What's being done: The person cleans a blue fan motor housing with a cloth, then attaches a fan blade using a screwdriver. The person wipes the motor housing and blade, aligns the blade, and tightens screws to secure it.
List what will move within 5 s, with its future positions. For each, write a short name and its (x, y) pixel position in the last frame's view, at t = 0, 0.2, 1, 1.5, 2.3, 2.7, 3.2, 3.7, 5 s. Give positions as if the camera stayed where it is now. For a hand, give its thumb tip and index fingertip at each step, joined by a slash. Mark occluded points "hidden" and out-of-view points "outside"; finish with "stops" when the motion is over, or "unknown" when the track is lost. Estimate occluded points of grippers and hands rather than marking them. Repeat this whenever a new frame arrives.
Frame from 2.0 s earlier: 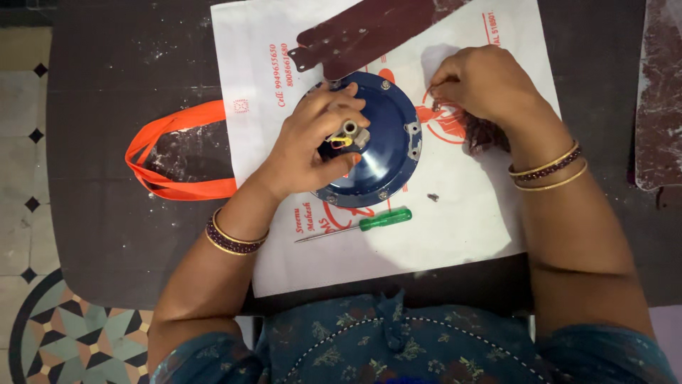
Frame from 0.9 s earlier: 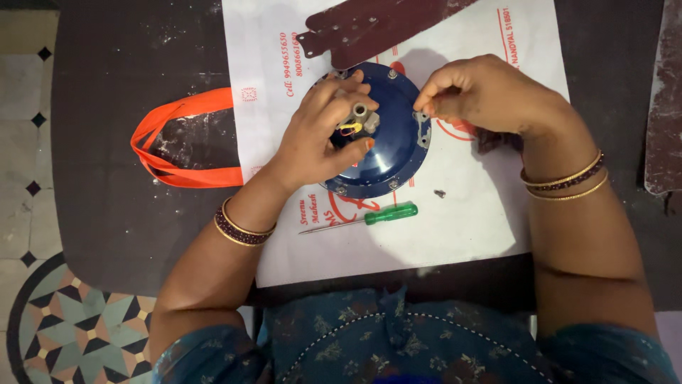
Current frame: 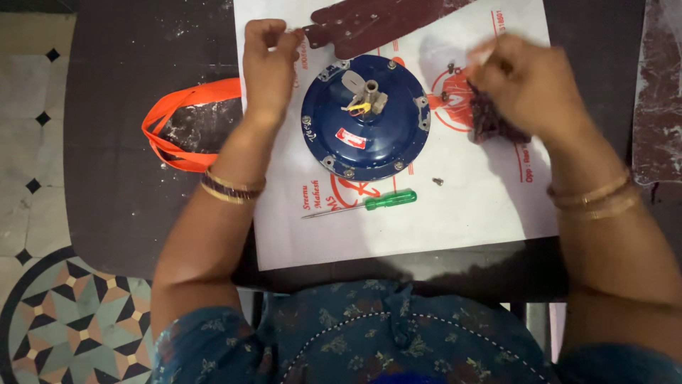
blue fan motor housing: (365, 118) (365, 118) (365, 118) (367, 136) (366, 149) stops
maroon fan blade: (410, 10) (413, 5) (554, 31) (542, 49) (529, 56) (531, 55) (529, 53) (542, 48) (524, 55)
left hand: (298, 31)/(285, 26) (306, 5)/(295, 19) (393, 32)/outside (397, 90)/(405, 82) (399, 106)/(421, 95) (400, 108)/(418, 101) (401, 101)/(420, 98) (402, 101)/(415, 99) (408, 105)/(414, 100)
right hand: (472, 66)/(471, 54) (453, 16)/outside (586, 46)/(607, 2) (561, 66)/(586, 34) (549, 68)/(571, 38) (543, 72)/(568, 40) (540, 74)/(562, 44) (565, 64)/(588, 36) (534, 74)/(566, 44)

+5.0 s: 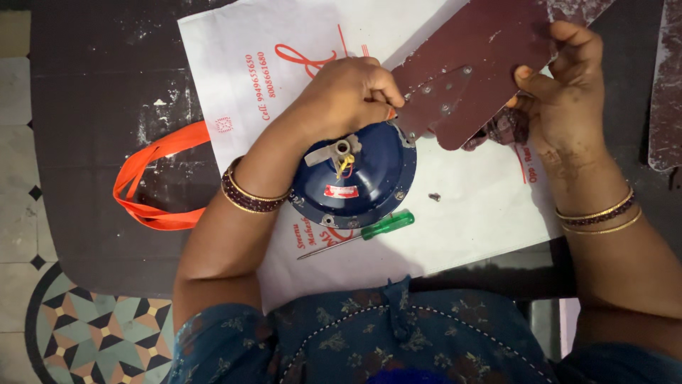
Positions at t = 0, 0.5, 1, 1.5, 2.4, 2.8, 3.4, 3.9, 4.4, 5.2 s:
maroon fan blade: (509, 47) (509, 49) (510, 49) (522, 37) (511, 45) (510, 46) (509, 46) (519, 42) (517, 44) (508, 47)
right hand: (520, 68)/(553, 34) (519, 69)/(557, 25) (519, 67)/(555, 24) (556, 54)/(592, 13) (529, 64)/(565, 26) (524, 62)/(563, 24) (524, 68)/(559, 33) (539, 56)/(576, 19) (539, 58)/(572, 18) (524, 61)/(558, 28)

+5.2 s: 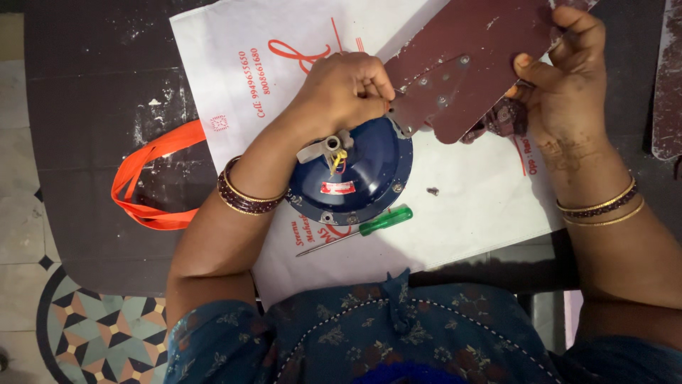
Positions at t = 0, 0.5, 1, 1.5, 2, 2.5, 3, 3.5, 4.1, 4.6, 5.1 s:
maroon fan blade: (503, 38) (500, 38) (500, 39) (496, 40) (499, 28) (492, 26) (492, 24) (494, 26) (493, 30) (500, 22) (488, 38)
green-handled screwdriver: (361, 229) (361, 229) (361, 229) (361, 229) (361, 229) (361, 229) (361, 229) (361, 229) (351, 221) (545, 18) (464, 39)
small metal screw: (433, 191) (433, 191) (433, 191) (411, 149) (389, 106) (383, 111) (384, 108) stops
right hand: (519, 53)/(554, 18) (518, 57)/(553, 21) (525, 70)/(547, 30) (434, 208)/(434, 203) (409, 106)/(401, 104) (392, 118)/(394, 109) (394, 112)/(389, 111) (398, 108)/(399, 101) (384, 243)/(353, 222) (548, 97)/(540, 77) (490, 22)/(502, 11)

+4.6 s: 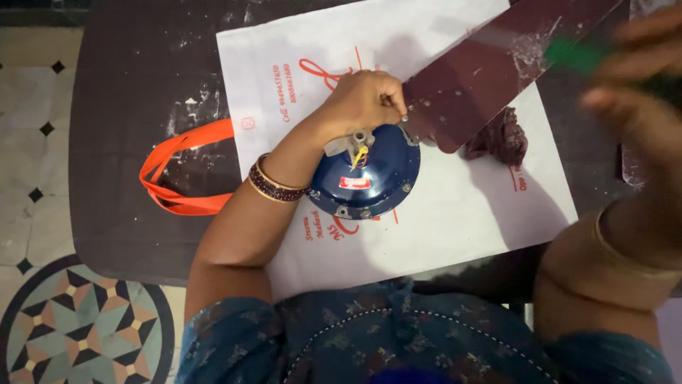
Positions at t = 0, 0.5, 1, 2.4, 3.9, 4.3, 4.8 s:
maroon fan blade: (510, 55) (500, 68) (488, 77) (492, 71) (494, 68) (503, 63) (507, 61)
green-handled screwdriver: (554, 51) (488, 62) (467, 73) (450, 75) (438, 73) (433, 80) (434, 80)
right hand: (560, 113)/(553, 96) (516, 46)/(526, 39) (482, 53)/(493, 35) (453, 63)/(484, 28) (445, 60)/(472, 19) (435, 64)/(459, 29) (464, 63)/(454, 23)

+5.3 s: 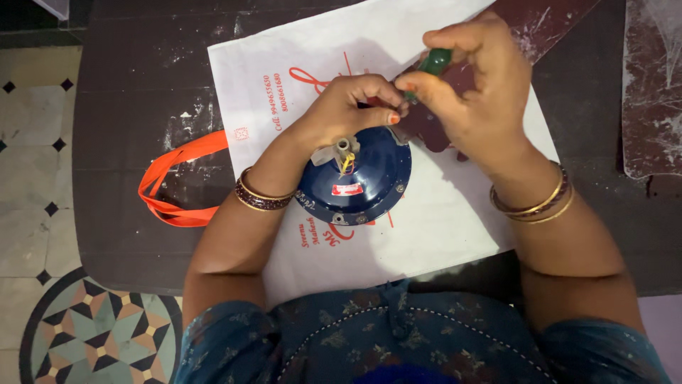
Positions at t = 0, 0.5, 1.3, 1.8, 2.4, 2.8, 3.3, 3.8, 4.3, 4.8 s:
green-handled screwdriver: (419, 85) (418, 76) (417, 74) (417, 82) (420, 75) (413, 80) (411, 74) (421, 78) (424, 76) (414, 75)
left hand: (396, 117)/(400, 107) (396, 103)/(400, 101) (393, 106)/(399, 99) (398, 113)/(394, 108) (393, 107)/(397, 104) (394, 115)/(394, 110) (390, 110)/(392, 105) (396, 110)/(399, 107) (396, 108)/(396, 106) (390, 107)/(396, 101)
right hand: (402, 81)/(435, 41) (432, 69)/(443, 30) (429, 59)/(439, 19) (414, 74)/(430, 35) (427, 58)/(446, 19) (412, 70)/(425, 25) (408, 62)/(438, 19) (437, 60)/(431, 18) (419, 57)/(441, 13) (416, 65)/(434, 28)

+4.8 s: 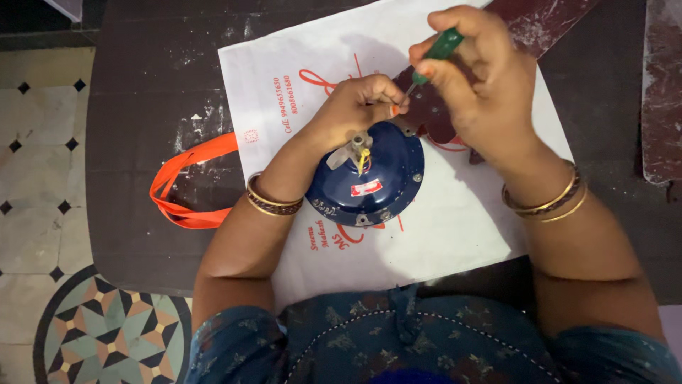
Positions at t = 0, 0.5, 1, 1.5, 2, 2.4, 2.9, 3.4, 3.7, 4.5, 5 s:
maroon fan blade: (501, 48) (497, 46) (494, 44) (493, 43) (481, 41) (486, 42) (480, 43) (477, 42) (477, 41) (488, 40) (482, 39)
right hand: (424, 65)/(443, 28) (440, 52)/(448, 2) (419, 52)/(449, 13) (440, 57)/(440, 14) (408, 67)/(434, 33) (436, 63)/(426, 25) (427, 44)/(446, 9) (426, 47)/(445, 18) (436, 62)/(435, 23) (421, 63)/(432, 13) (415, 55)/(456, 1)

